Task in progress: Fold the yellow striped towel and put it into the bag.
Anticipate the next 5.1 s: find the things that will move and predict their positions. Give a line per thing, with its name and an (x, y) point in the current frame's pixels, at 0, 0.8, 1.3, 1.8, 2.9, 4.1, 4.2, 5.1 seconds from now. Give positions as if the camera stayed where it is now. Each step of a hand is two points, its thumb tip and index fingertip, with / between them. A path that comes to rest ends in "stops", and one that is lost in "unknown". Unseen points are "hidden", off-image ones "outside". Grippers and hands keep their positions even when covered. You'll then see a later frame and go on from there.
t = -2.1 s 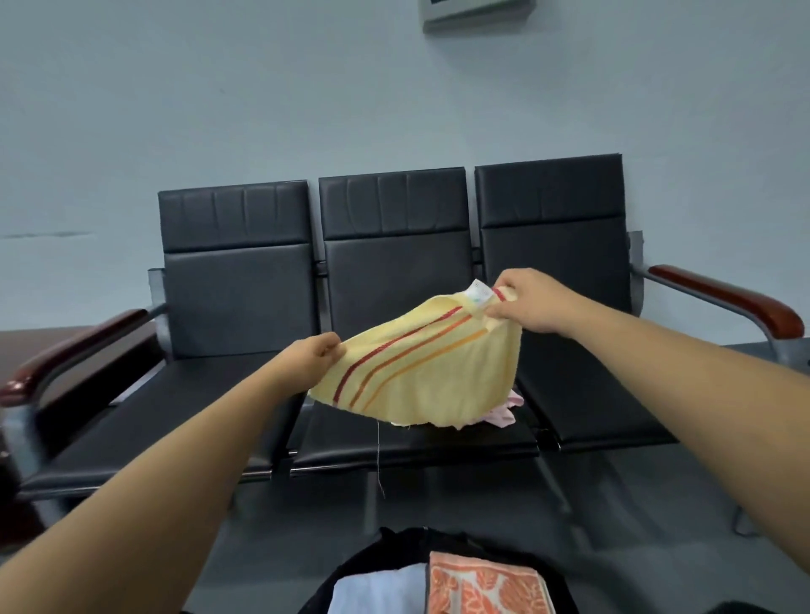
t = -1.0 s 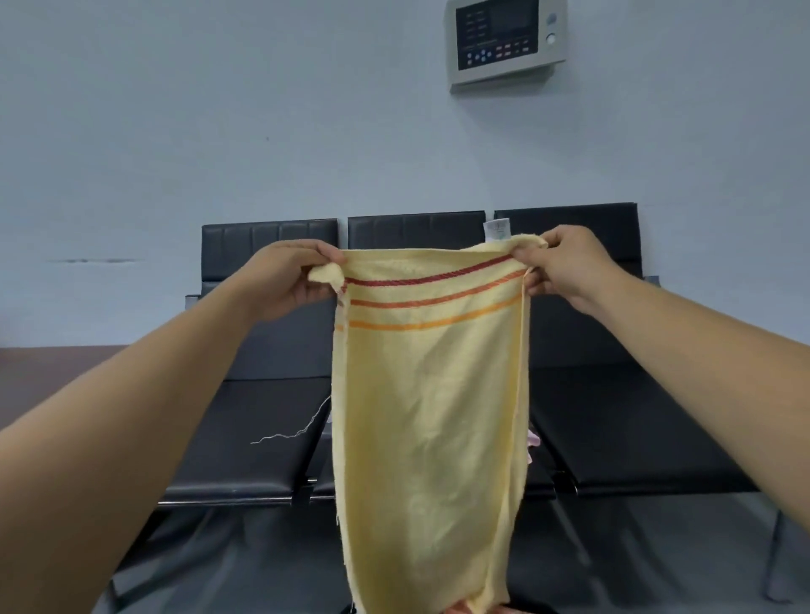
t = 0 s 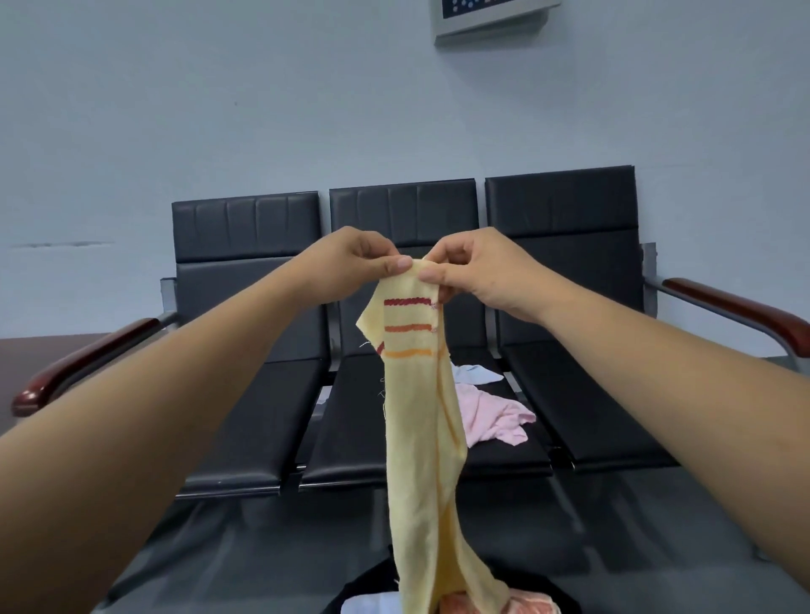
yellow striped towel: (420, 437) (431, 411) (421, 398) (423, 385) (380, 450) (395, 460) (398, 469) (411, 486)
left hand: (415, 260)/(403, 278) (371, 255)/(364, 254) (372, 249)/(366, 248) (362, 266)/(348, 271) (351, 306)/(361, 311) (385, 353)/(369, 348) (380, 371)/(375, 362) (398, 417)/(399, 418)
right hand: (420, 274)/(423, 278) (465, 243)/(469, 237) (469, 238)/(468, 246) (461, 244)/(456, 244) (382, 332)/(375, 330) (448, 379)/(427, 393) (452, 402)/(436, 413) (448, 423)/(445, 424)

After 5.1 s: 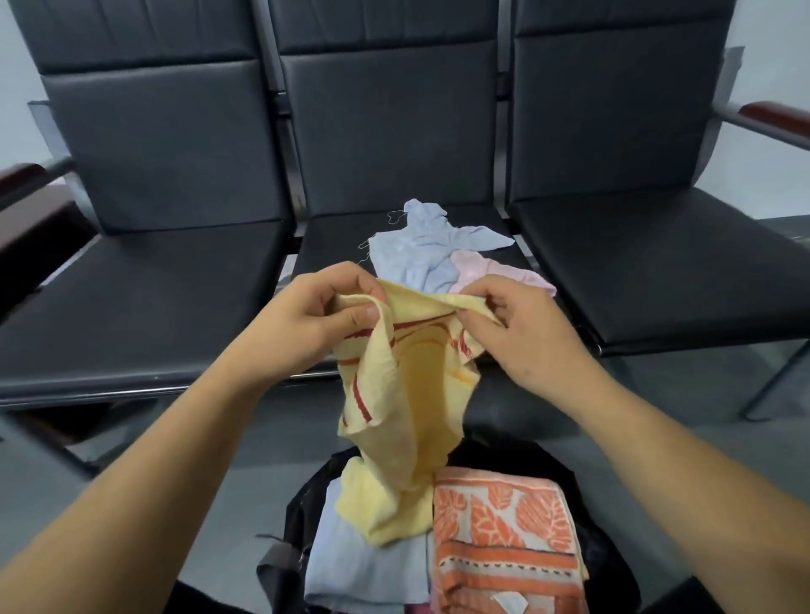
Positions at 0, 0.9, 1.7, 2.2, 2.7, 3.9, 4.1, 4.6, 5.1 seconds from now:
yellow striped towel: (402, 405) (384, 428) (381, 411) (398, 377) (391, 283) (429, 328) (406, 340) (417, 344) (438, 344)
left hand: (381, 309)/(382, 309) (385, 332)/(383, 326) (345, 314)/(339, 310) (342, 224)/(349, 229) (376, 261)/(382, 243) (371, 251)/(382, 254) (340, 232)/(362, 223) (349, 254)/(368, 269) (348, 250)/(366, 268)
right hand: (458, 313)/(453, 314) (401, 373)/(385, 328) (442, 334)/(454, 335) (475, 242)/(474, 232) (457, 49)/(432, 46) (470, 246)/(450, 250) (454, 273)/(429, 276) (473, 244)/(448, 245) (492, 237)/(471, 240)

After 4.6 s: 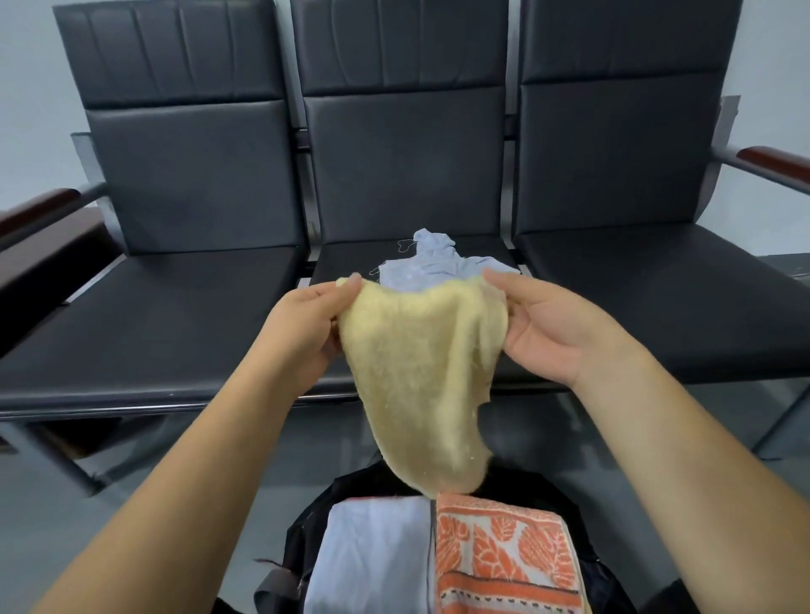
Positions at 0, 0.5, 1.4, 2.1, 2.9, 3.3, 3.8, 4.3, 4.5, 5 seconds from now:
yellow striped towel: (424, 370) (443, 372) (427, 373) (421, 355) (437, 402) (418, 375) (426, 373) (418, 413) (402, 401) (355, 478)
left hand: (363, 284)/(380, 297) (363, 280)/(378, 297) (361, 286)/(361, 292) (358, 275)/(361, 263) (392, 332)/(400, 315) (385, 309)/(376, 312) (388, 339)/(388, 340) (391, 370)/(383, 333) (358, 382)/(364, 355) (326, 428)/(325, 432)
right hand: (479, 278)/(455, 277) (496, 272)/(477, 273) (497, 287)/(492, 288) (509, 270)/(503, 262) (449, 355)/(450, 314) (468, 304)/(474, 289) (461, 338)/(459, 330) (449, 349)/(441, 327) (437, 381)/(435, 354) (399, 432)/(413, 437)

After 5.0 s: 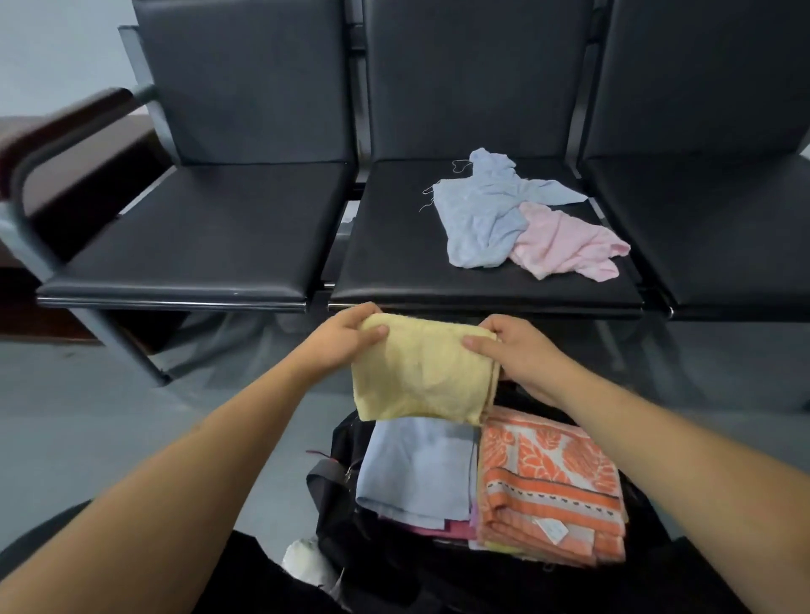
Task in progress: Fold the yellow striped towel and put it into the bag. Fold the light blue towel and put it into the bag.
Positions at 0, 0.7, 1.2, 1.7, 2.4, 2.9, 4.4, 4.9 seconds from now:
yellow striped towel: (425, 370) (418, 466) (416, 443) stops
light blue towel with loose threads: (486, 208) (486, 208) (486, 208) (490, 201) (484, 127) (540, 191) (498, 321) (510, 318)
left hand: (390, 328)/(388, 334) (382, 433)/(372, 415) (435, 276)/(440, 280) (474, 240)/(469, 241) outside outside (536, 68)/(513, 101) (536, 48)/(533, 82)
right hand: (459, 340)/(473, 347) (481, 415)/(466, 407) (531, 272)/(527, 276) (546, 249)/(543, 228) (541, 19)/(532, 23) outside (535, 100)/(508, 129) (556, 61)/(520, 100)

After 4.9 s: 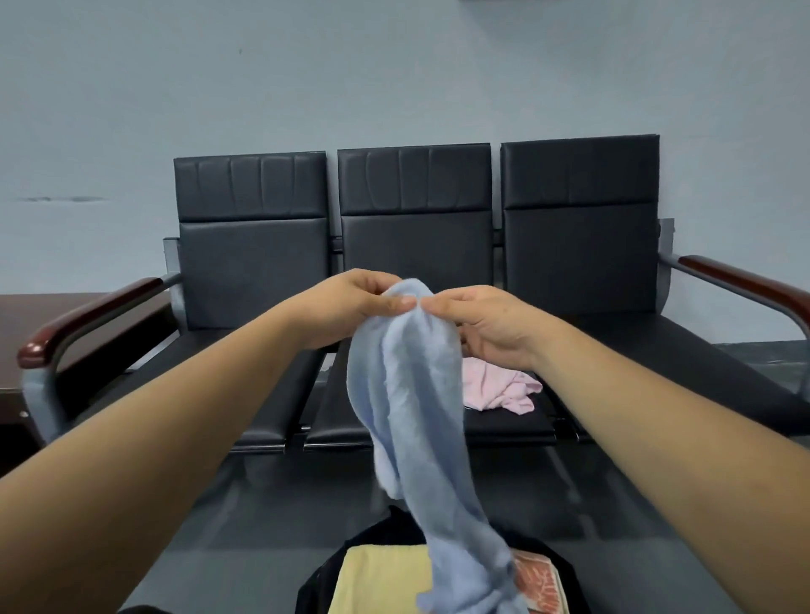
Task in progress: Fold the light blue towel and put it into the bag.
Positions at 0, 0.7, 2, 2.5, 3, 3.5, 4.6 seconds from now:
light blue towel with loose threads: (424, 437) (418, 451) (456, 450) (435, 443) (452, 437) (450, 310) (441, 367)
left hand: (412, 304)/(418, 311) (344, 330)/(335, 345) (404, 322)/(400, 325) (408, 334)/(404, 337) (386, 332)/(376, 334) (359, 83)/(353, 86) (433, 306)/(441, 302)
right hand: (420, 309)/(412, 319) (508, 307)/(520, 303) (459, 281)/(463, 291) (479, 289)/(484, 296) (498, 290)/(503, 295) (509, 78)/(525, 66) (462, 174)/(454, 171)

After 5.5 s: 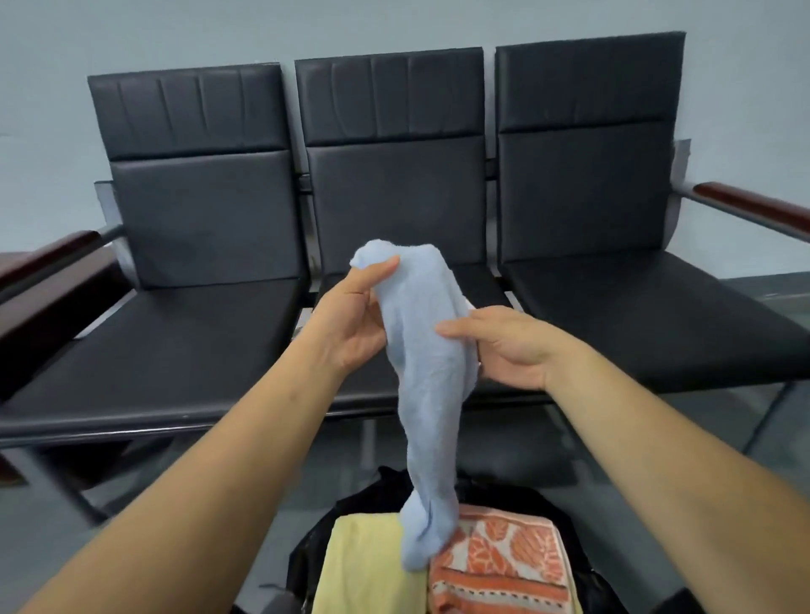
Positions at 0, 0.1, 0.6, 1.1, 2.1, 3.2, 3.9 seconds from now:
light blue towel with loose threads: (428, 367) (432, 368) (433, 387) (401, 375) (422, 381) (415, 374) (433, 379)
left hand: (400, 262)/(419, 264) (403, 273)/(419, 265) (408, 338)/(420, 338) (380, 317)/(389, 291) (355, 315)/(360, 321) (350, 313)/(350, 308) (353, 330)/(365, 299)
right hand: (436, 323)/(423, 333) (438, 313)/(424, 314) (455, 305)/(445, 303) (446, 315)/(427, 315) (462, 312)/(456, 317) (471, 299)/(470, 302) (445, 320)/(460, 272)

